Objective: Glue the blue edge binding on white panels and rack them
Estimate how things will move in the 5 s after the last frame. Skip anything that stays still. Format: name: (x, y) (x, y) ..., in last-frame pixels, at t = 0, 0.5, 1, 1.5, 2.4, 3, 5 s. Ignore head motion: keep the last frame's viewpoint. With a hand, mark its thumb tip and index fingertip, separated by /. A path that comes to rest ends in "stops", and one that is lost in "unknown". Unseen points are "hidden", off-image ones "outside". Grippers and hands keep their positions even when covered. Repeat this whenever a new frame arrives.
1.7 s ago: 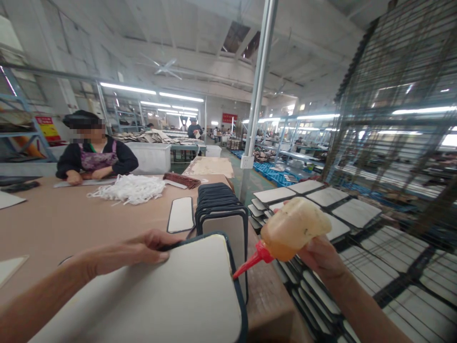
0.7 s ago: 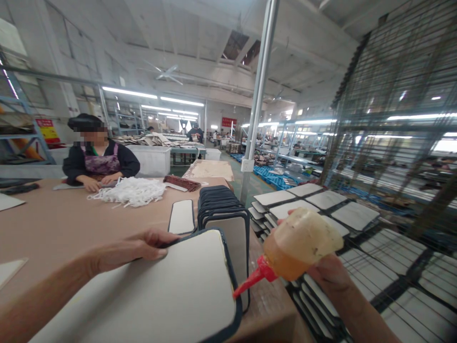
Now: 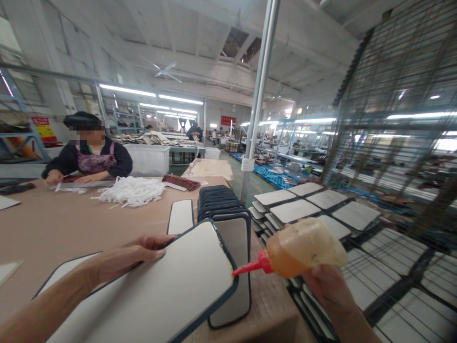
glue squeeze bottle with red nozzle: (301, 248) (301, 249) (294, 249) (282, 255) (266, 266) (258, 276) (254, 276)
white panel with blue edge binding: (151, 299) (160, 290) (165, 291) (162, 297) (155, 311) (154, 310) (166, 270)
left hand: (168, 255)/(187, 241) (169, 252)/(183, 239) (170, 255)/(184, 240) (167, 258)/(180, 242) (166, 259)/(174, 244) (165, 253)/(174, 243) (154, 234)/(157, 226)
right hand: (310, 259)/(300, 225) (305, 258)/(311, 226) (296, 257)/(302, 238) (285, 263)/(291, 248) (268, 279)/(272, 255) (260, 290)/(267, 251) (260, 275)/(256, 250)

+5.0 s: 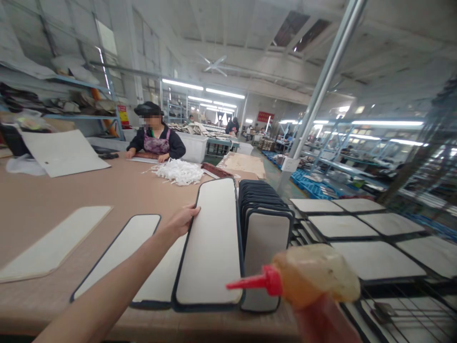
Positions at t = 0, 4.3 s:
white panel with blue edge binding: (212, 243) outside
left hand: (206, 210)/(206, 204) outside

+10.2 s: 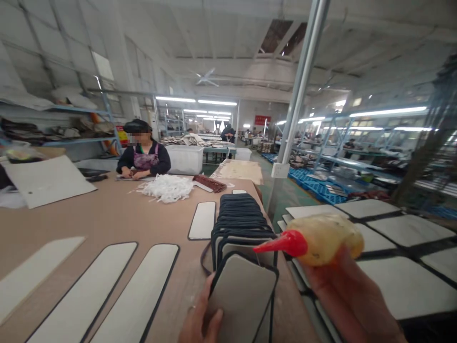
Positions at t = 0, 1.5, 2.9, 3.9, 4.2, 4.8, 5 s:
glue squeeze bottle with red nozzle: (321, 240) (207, 211) (213, 226) (212, 238) (199, 242) (218, 244) (220, 243)
white panel with blue edge binding: (239, 310) (103, 253) (60, 263) (83, 267) (85, 265) (106, 260) (116, 255)
left hand: (215, 307)/(212, 281) (148, 229)/(160, 228) (118, 238)/(133, 241) (132, 226)/(144, 231) (133, 224)/(147, 222) (132, 217)/(147, 215) (133, 216)/(148, 214)
right hand: (337, 237)/(320, 224) (197, 216)/(218, 195) (212, 227)/(218, 207) (214, 231)/(227, 207) (201, 232)/(216, 211) (212, 252)/(226, 226) (209, 252)/(241, 222)

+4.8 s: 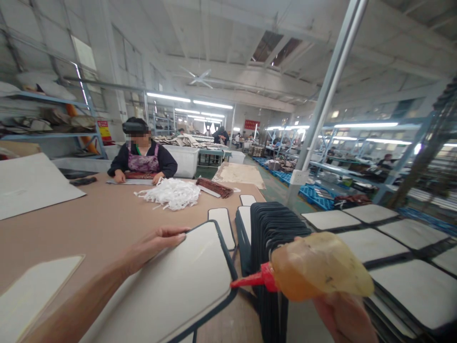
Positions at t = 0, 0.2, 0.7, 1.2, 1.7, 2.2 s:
glue squeeze bottle with red nozzle: (316, 269) (315, 267) (309, 261) (299, 263) (291, 271) (288, 285)
white panel with blue edge binding: (166, 293) (174, 285) (187, 284) (181, 291) (179, 301) (175, 314)
left hand: (189, 235)/(193, 231) (188, 234)/(193, 229) (188, 238)/(192, 234) (184, 240)/(186, 242) stops
right hand: (313, 279)/(314, 246) (320, 281)/(326, 240) (311, 273)/(323, 236) (301, 277)/(308, 237) (292, 288)/(302, 253) (291, 302)/(295, 265)

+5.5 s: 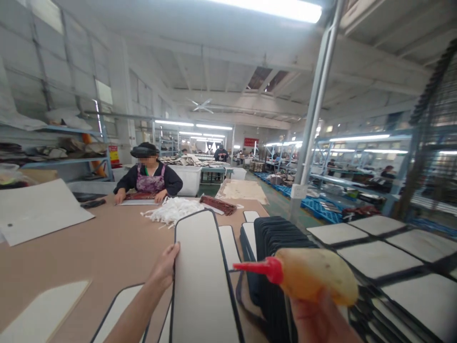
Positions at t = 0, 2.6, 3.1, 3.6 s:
glue squeeze bottle with red nozzle: hidden (246, 302) (238, 317) hidden
white panel with blue edge binding: (203, 286) (222, 266) (211, 281) (186, 284)
left hand: (182, 245)/(185, 244) (183, 325)/(190, 312) (221, 252)/(220, 233) (207, 250)/(212, 246)

